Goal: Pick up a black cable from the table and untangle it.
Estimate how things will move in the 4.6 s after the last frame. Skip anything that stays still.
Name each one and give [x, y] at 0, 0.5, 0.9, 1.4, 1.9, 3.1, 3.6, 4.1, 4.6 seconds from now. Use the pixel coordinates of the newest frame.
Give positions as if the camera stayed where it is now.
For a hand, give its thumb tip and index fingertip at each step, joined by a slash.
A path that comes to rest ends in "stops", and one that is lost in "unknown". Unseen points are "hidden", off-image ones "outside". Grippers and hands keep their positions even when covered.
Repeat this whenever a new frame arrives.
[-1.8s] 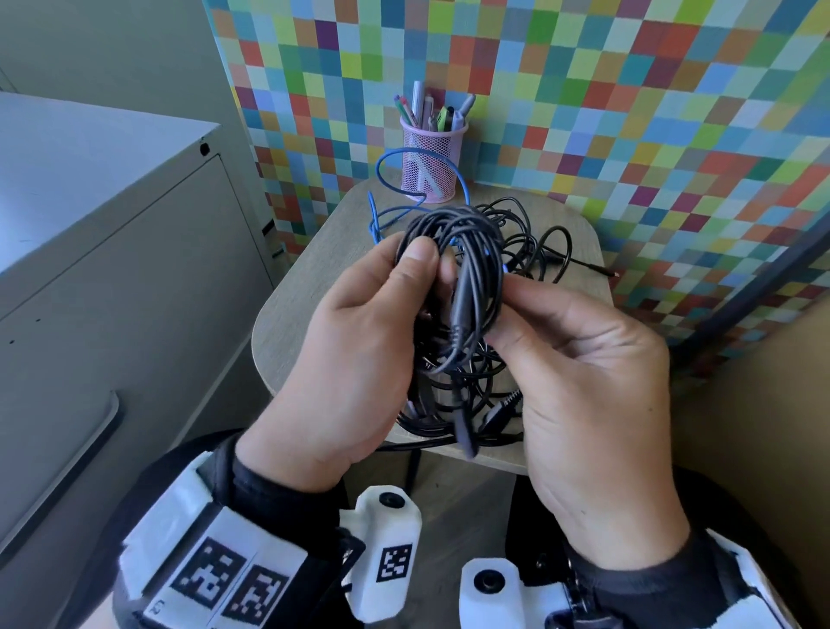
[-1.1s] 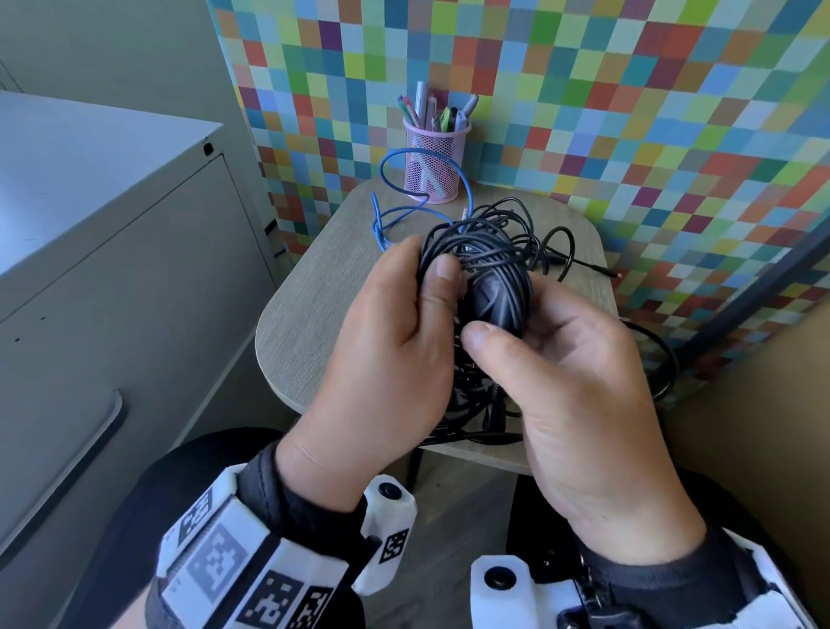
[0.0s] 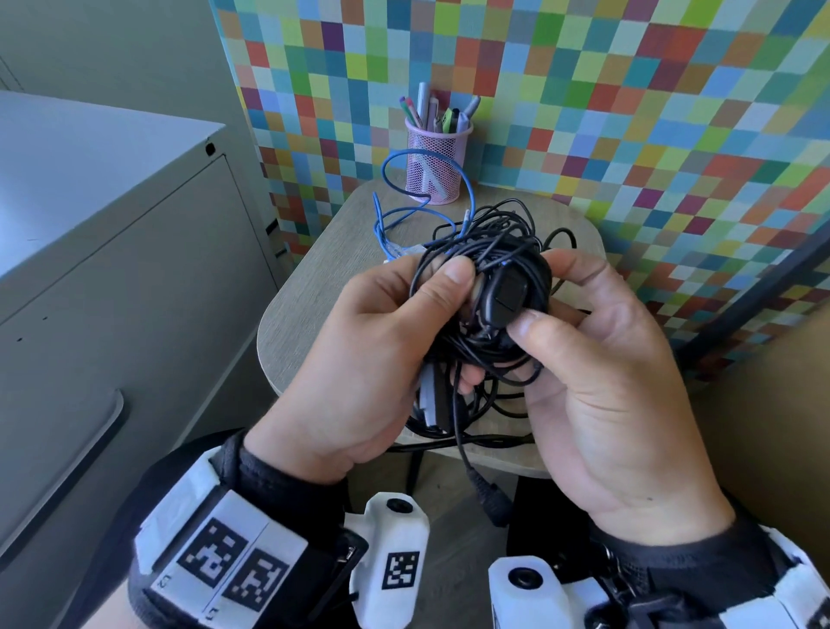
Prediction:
black cable with inline control: [485, 292] [497, 271] [472, 265] [476, 271] [444, 261] [430, 256] [466, 268] stops
left hand: [461, 273]/[477, 314] [465, 270]/[498, 300] [446, 259]/[474, 289] [448, 253]/[466, 282] [387, 227]/[414, 260] [371, 220]/[402, 252] [409, 232]/[443, 266] [411, 225]/[445, 263] [410, 226]/[445, 260]
right hand: [508, 324]/[531, 274] [502, 321]/[543, 318] [519, 302]/[470, 289] [508, 302]/[495, 315] [571, 278]/[530, 305] [539, 285]/[515, 298] [528, 295]/[508, 297] [495, 325]/[455, 317] [489, 325]/[450, 299]

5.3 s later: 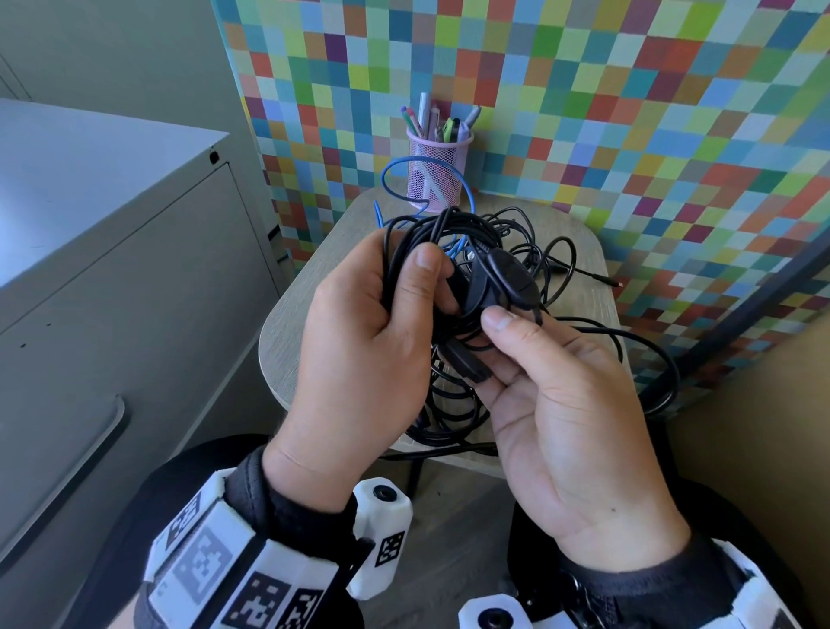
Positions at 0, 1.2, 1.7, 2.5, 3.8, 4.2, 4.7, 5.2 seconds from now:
black cable with inline control: [469, 276] [484, 282] [500, 296] [512, 282] [496, 283] [501, 284] [504, 284] [496, 284]
left hand: [426, 243]/[444, 282] [434, 256]/[459, 270] [457, 280]/[467, 308] [479, 299]/[479, 302] [479, 321]/[500, 291] [461, 298]/[458, 303] [476, 312]/[507, 301] [468, 345]/[489, 323]
right hand: [493, 326]/[467, 303] [487, 343]/[480, 292] [518, 360]/[510, 283] [513, 315]/[514, 282] [506, 327]/[515, 283] [522, 315]/[522, 294] [521, 327]/[509, 290] [508, 334]/[490, 295]

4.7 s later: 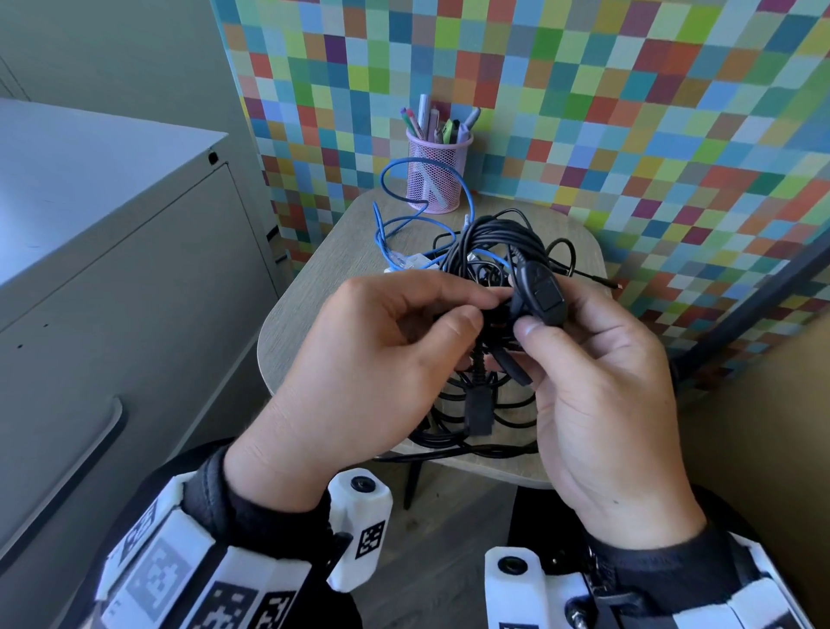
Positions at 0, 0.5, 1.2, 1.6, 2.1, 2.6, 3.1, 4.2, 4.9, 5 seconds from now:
left hand: [476, 314]/[507, 303] [468, 347]/[489, 325] [488, 305]/[495, 280] [464, 308]/[456, 263] [446, 285]/[442, 238] [452, 278]/[451, 247] [417, 287]/[430, 247] [471, 322]/[450, 315] [448, 317]/[454, 295] [453, 316]/[455, 300]
right hand: [521, 328]/[509, 292] [508, 336]/[491, 296] [521, 328]/[503, 300] [498, 329]/[493, 308] [496, 331]/[491, 306] [511, 320]/[494, 296] [494, 325]/[490, 304] [533, 310]/[519, 301] [504, 327]/[509, 292] [502, 324]/[508, 290]

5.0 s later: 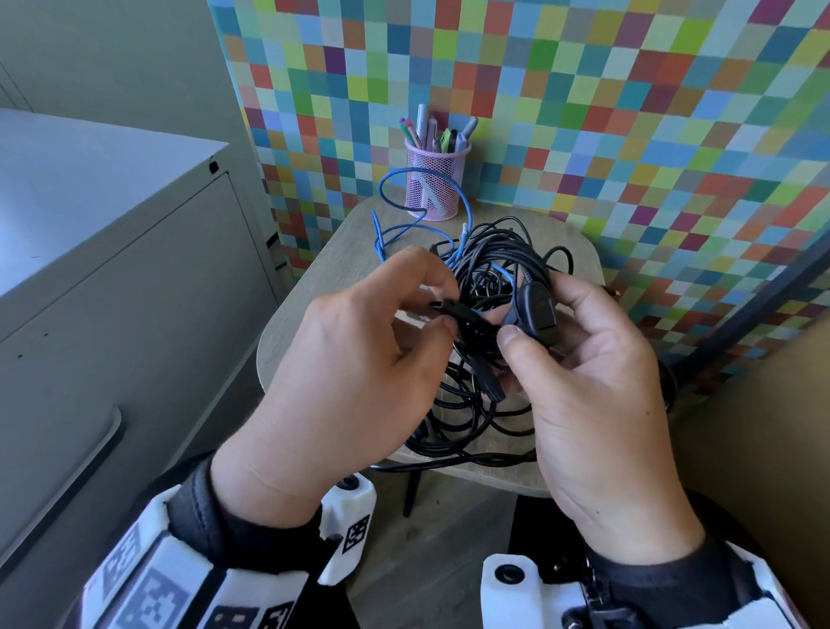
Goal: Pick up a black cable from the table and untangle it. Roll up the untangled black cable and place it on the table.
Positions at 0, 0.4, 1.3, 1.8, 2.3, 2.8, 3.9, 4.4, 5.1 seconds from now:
black cable with inline control: [503, 293] [496, 296] [505, 299] [496, 297] [485, 300] [479, 287] [559, 196] [545, 209] [545, 209]
left hand: [451, 325]/[453, 310] [484, 304]/[429, 274] [478, 307]/[461, 256] [452, 315]/[467, 288] [445, 302]/[435, 291] [420, 295]/[418, 272] [390, 318]/[393, 316] [389, 332]/[396, 317] [437, 337]/[451, 301]
right hand: [500, 333]/[505, 299] [487, 337]/[495, 291] [492, 335]/[497, 296] [495, 332]/[499, 297] [483, 341]/[483, 306] [504, 338]/[483, 295] [588, 196]/[580, 186] [590, 204]/[582, 201] [477, 343]/[463, 282]

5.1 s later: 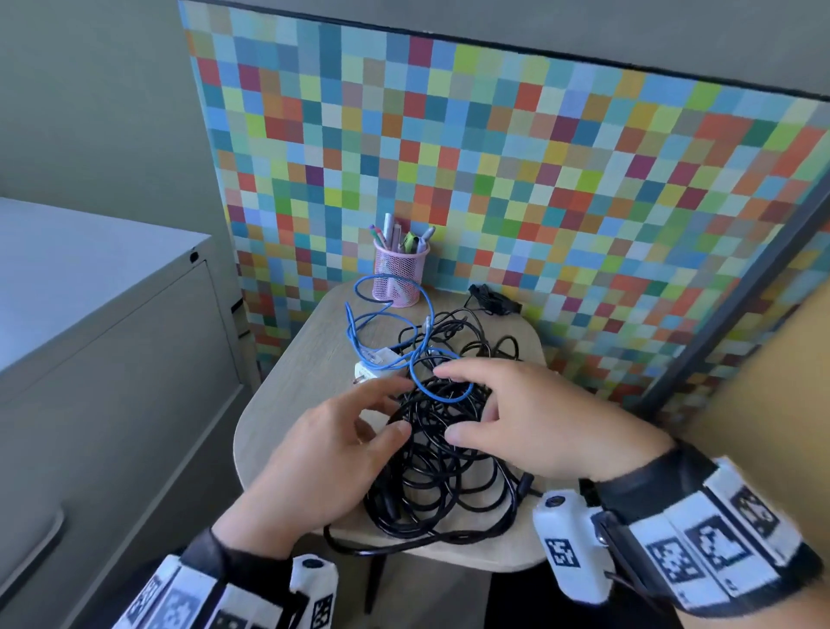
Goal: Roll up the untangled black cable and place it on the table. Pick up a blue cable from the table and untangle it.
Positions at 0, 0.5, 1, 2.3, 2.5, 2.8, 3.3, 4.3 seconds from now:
blue ethernet cable: [405, 337] [387, 338] [394, 305] [425, 372] [419, 377] [412, 385] [419, 366] [430, 358]
left hand: [408, 421]/[419, 389] [397, 418]/[409, 416] [344, 366]/[348, 347] [414, 390]/[407, 360] [366, 368]/[370, 337] [387, 387]/[387, 367] [323, 344]/[331, 339] [372, 380]/[385, 351]
right hand: [442, 427]/[429, 372] [413, 370]/[400, 343] [464, 314]/[456, 311] [436, 424]/[431, 380] [449, 422]/[440, 387] [446, 424]/[440, 392] [484, 386]/[478, 378] [512, 379]/[507, 369]

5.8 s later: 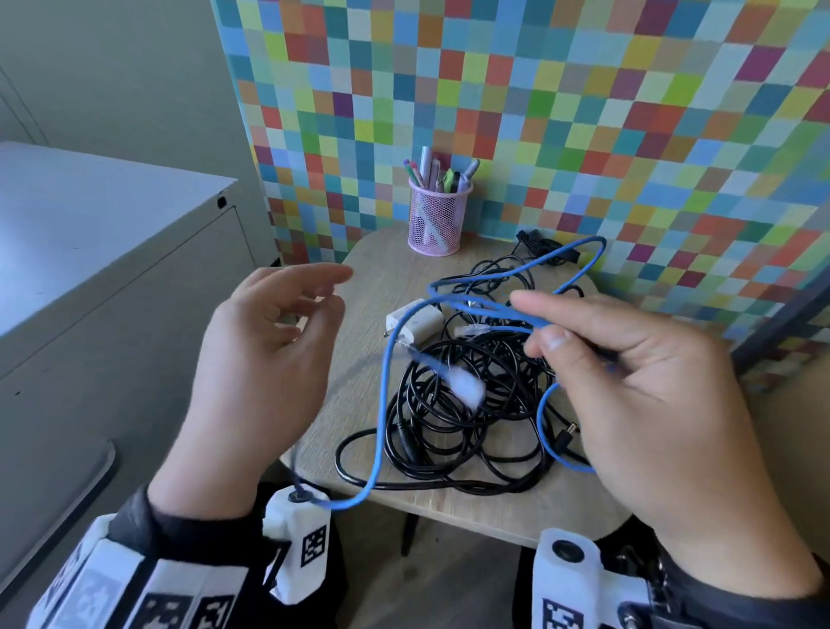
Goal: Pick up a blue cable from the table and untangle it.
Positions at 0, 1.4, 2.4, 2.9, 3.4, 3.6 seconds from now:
blue ethernet cable: [467, 311] [483, 318] [485, 333] [474, 365] [504, 333] [504, 332]
left hand: [334, 287]/[359, 291] [364, 290]/[373, 312] [338, 275]/[333, 303] [396, 313]/[385, 329] [383, 304]/[356, 335] [377, 298]/[367, 324]
right hand: [539, 335]/[515, 307] [600, 315]/[570, 308] [639, 326]/[600, 312] [508, 360]/[489, 354] [665, 284]/[658, 291] [670, 295]/[657, 296]

